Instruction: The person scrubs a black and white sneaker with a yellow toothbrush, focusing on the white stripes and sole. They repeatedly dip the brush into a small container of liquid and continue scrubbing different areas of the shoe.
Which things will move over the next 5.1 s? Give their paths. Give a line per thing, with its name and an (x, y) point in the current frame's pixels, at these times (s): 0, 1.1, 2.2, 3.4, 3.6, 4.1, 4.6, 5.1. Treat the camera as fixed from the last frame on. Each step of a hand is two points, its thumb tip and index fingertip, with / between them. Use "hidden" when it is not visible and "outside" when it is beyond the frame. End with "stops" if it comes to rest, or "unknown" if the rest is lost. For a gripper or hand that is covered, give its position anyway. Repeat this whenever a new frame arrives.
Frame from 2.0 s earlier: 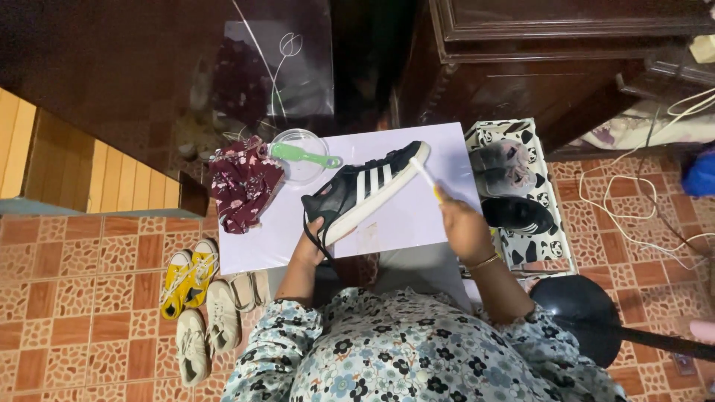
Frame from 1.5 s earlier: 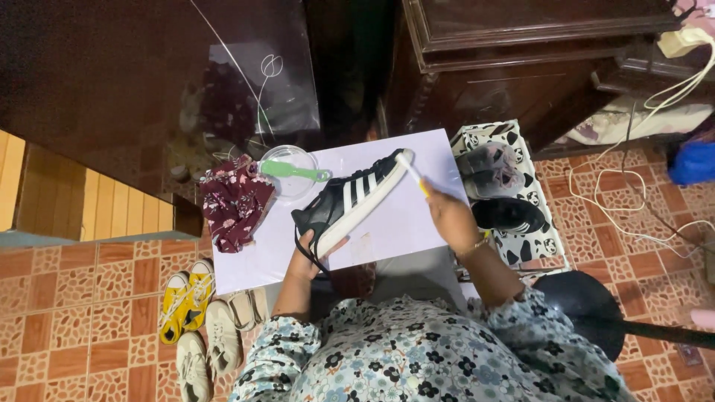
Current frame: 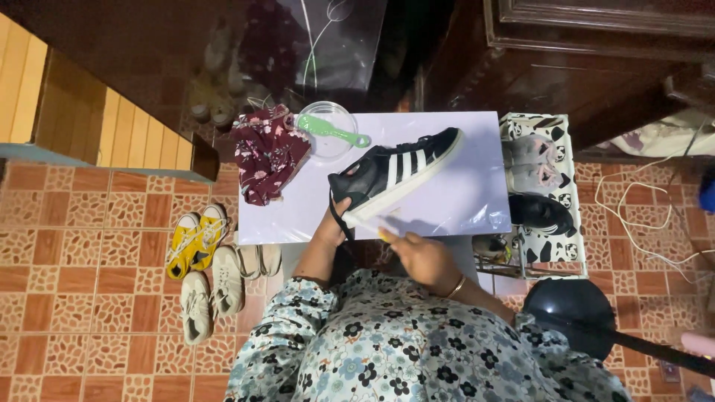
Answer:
black sneaker with white stripes: (394, 173) (392, 174) (401, 180) stops
yellow and white toothbrush: (382, 233) (463, 174) (423, 215) (435, 215) (458, 191) (433, 209) (424, 230) (450, 204)
left hand: (354, 187)/(352, 175) (355, 190)/(350, 178) (370, 198)/(354, 173) (368, 211)/(355, 181) (375, 219)/(359, 180) (372, 216)/(355, 179) (368, 207)/(350, 176) (371, 213)/(353, 176)
right hand: (395, 248)/(383, 233) (469, 198)/(462, 174) (436, 233)/(425, 218) (444, 235)/(440, 222) (462, 214)/(461, 200) (441, 232)/(432, 210) (435, 251)/(426, 234) (456, 225)/(453, 211)

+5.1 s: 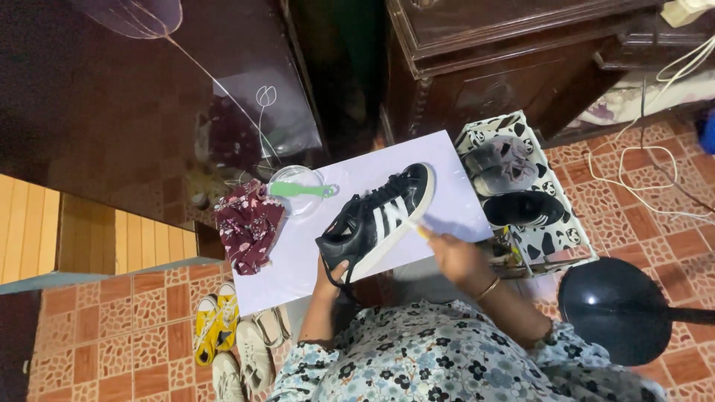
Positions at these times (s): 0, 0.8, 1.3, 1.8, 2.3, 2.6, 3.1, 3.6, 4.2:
black sneaker with white stripes: (377, 221) (361, 223) (365, 220) (365, 221) (367, 219) (368, 220) (366, 220) (360, 210) (365, 217)
yellow and white toothbrush: (420, 228) (322, 195) (421, 195) (392, 222) (411, 203) (414, 206) (401, 233) (410, 207) (363, 251)
left hand: (352, 257)/(330, 227) (346, 277)/(321, 241) (352, 276)/(323, 242) (352, 277)/(324, 243) (351, 276)/(324, 242) (351, 277)/(324, 243) (351, 275)/(323, 240) (337, 263)/(336, 238) (337, 267)/(335, 247)
right hand: (431, 246)/(426, 234) (335, 195)/(326, 192) (428, 205)/(423, 190) (407, 240)/(395, 223) (424, 216)/(415, 201) (426, 221)/(418, 205) (414, 248)/(403, 233) (425, 225)/(419, 221) (385, 257)/(366, 247)

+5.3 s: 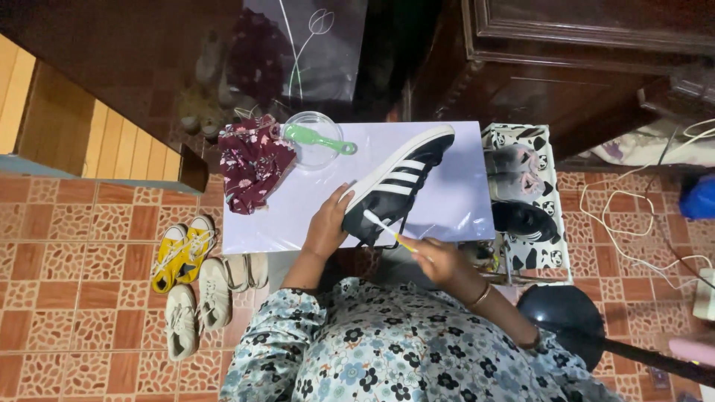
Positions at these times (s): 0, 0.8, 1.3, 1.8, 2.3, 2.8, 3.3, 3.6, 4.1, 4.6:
yellow and white toothbrush: (399, 237) (397, 234) (434, 179) (397, 244) (349, 171) (377, 160) (438, 191) (412, 211) (431, 195) (381, 223)
right hand: (415, 257)/(400, 240) (413, 249)/(394, 235) (444, 202)/(438, 185) (413, 262)/(399, 250) (361, 179)/(349, 167) (387, 171)/(374, 154) (444, 204)/(441, 189) (423, 227)/(421, 214) (433, 208)/(435, 195) (393, 240)/(387, 224)

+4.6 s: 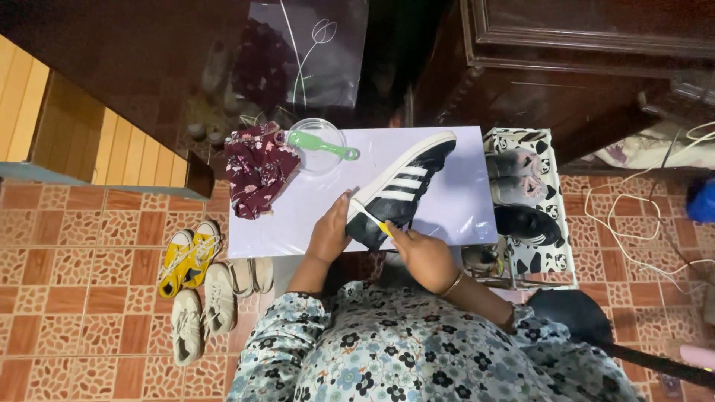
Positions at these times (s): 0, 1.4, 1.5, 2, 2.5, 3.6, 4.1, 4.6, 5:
yellow and white toothbrush: (382, 226) (435, 169) (395, 212) (413, 200) (391, 226) (343, 168) (409, 168) (409, 196) (411, 197)
right hand: (394, 242)/(388, 226) (445, 193)/(441, 170) (406, 229)/(402, 210) (424, 218)/(420, 203) (402, 239)/(395, 228) (351, 173)/(344, 166) (420, 181)/(412, 164) (419, 212)/(415, 198) (423, 213)/(418, 194)

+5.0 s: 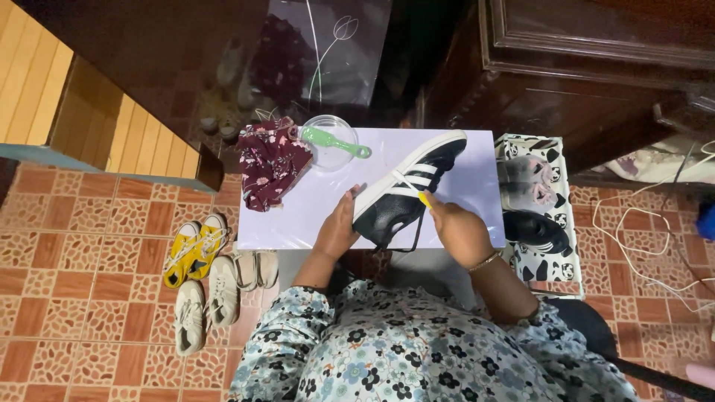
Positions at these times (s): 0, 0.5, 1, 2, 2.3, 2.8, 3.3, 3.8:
black sneaker with white stripes: (407, 188) (405, 184) (409, 191) (415, 179) (413, 201) (375, 223) (368, 224) (440, 201)
yellow and white toothbrush: (422, 197) (387, 234) (435, 215) (497, 209) (512, 200) (436, 170) (366, 145) (502, 192)
left hand: (358, 226)/(352, 187) (358, 228)/(344, 188) (360, 225)/(371, 195) (381, 229)/(382, 189) (391, 244)/(379, 197) (369, 254)/(345, 209) (364, 253)/(332, 206) (440, 229)/(416, 184)
right hand: (433, 212)/(429, 194) (403, 248)/(392, 232) (443, 232)/(442, 222) (497, 224)/(498, 203) (513, 214)/(514, 192) (444, 183)/(438, 165) (378, 151)/(363, 140) (509, 210)/(504, 186)

